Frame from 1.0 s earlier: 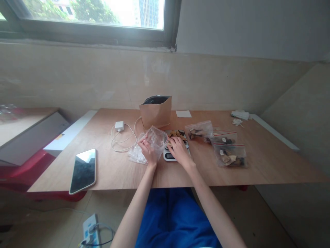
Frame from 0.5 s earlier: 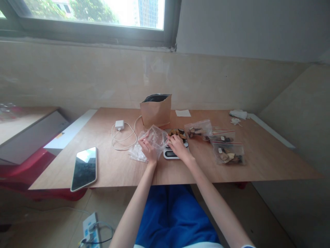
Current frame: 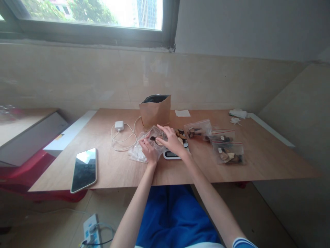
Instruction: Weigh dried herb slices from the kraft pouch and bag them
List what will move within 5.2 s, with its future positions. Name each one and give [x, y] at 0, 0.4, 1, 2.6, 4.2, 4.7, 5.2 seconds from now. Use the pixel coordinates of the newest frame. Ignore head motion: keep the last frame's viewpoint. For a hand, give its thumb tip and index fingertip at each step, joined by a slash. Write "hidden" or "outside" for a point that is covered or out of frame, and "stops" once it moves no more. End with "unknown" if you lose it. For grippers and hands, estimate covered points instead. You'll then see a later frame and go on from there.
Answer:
bunch of dried herb slices: [159, 140] [175, 137] [176, 136] [169, 128] hidden [156, 140] [154, 144]
right hand: [159, 135]/[157, 125] [169, 135]/[167, 129] [166, 135]/[166, 135] [174, 113]/[173, 119] [178, 133]/[177, 133] [164, 125]/[163, 126] [148, 128]/[148, 129]

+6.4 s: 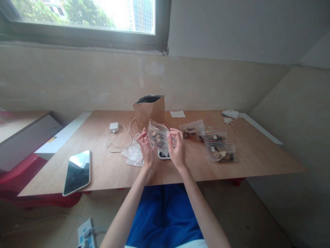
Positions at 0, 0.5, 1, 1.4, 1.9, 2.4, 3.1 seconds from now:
clear zip bag with red seal: [159, 136] [163, 144] [164, 148] [168, 153] stops
bunch of dried herb slices: [159, 141] [163, 148] [163, 152] [167, 156] stops
left hand: [145, 137]/[145, 134] [153, 138]/[152, 137] [150, 141]/[149, 141] [154, 144]/[154, 146] [152, 146]/[153, 148] [155, 147]/[156, 148] [153, 147]/[154, 150]
right hand: [169, 137]/[167, 136] [175, 140]/[174, 135] [179, 141]/[173, 145] [182, 142]/[178, 147] [182, 144]/[179, 144] [187, 145]/[182, 146] [185, 145]/[181, 148]

